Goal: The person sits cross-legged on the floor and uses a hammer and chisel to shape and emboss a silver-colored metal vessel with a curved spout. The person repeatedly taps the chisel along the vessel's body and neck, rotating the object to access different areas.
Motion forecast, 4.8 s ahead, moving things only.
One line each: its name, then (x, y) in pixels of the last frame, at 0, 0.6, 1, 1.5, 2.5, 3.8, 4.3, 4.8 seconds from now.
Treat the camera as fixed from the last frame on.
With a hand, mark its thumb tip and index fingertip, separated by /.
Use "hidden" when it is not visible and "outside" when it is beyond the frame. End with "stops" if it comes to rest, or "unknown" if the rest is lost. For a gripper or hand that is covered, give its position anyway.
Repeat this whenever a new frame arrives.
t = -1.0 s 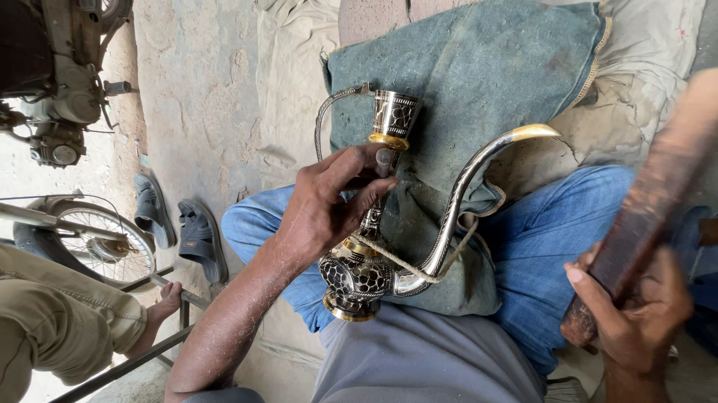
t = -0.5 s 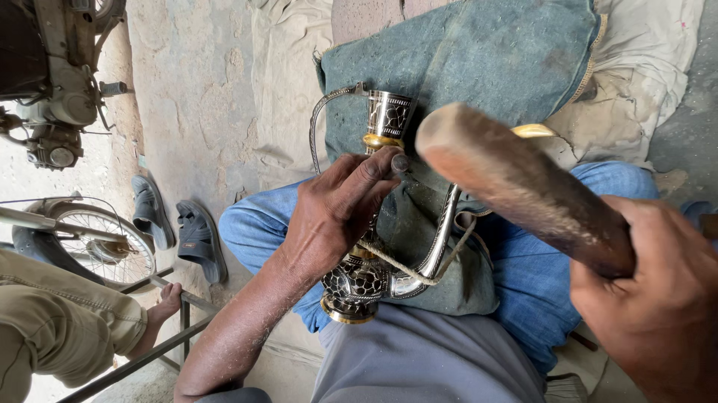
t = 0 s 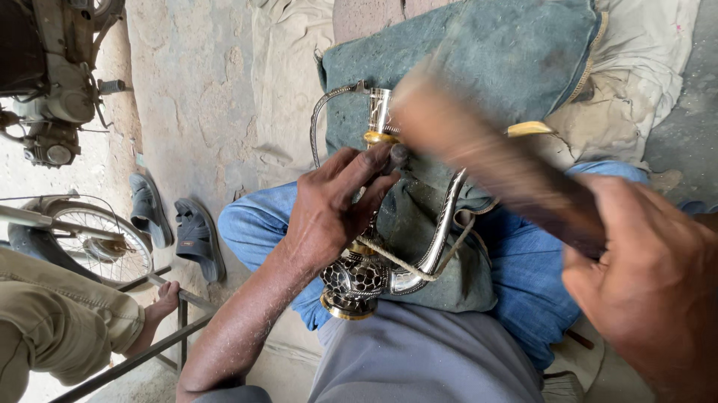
wooden mallet stick: (510, 174) (517, 158) (501, 173) (565, 135) (502, 165) (526, 127) (495, 173) (505, 143)
left hand: (391, 183)/(389, 148) (393, 185)/(392, 148) (391, 184)/(390, 150) (389, 182)/(387, 147) (387, 183)/(381, 149) (386, 191)/(381, 162) (388, 190)/(383, 163) (390, 190)/(388, 153)
right hand: (556, 226)/(561, 170) (560, 227)/(582, 185) (575, 221)/(592, 176) (578, 219)/(600, 179) (573, 218)/(580, 166) (578, 217)/(583, 171) (575, 217)/(588, 186) (565, 217)/(577, 171)

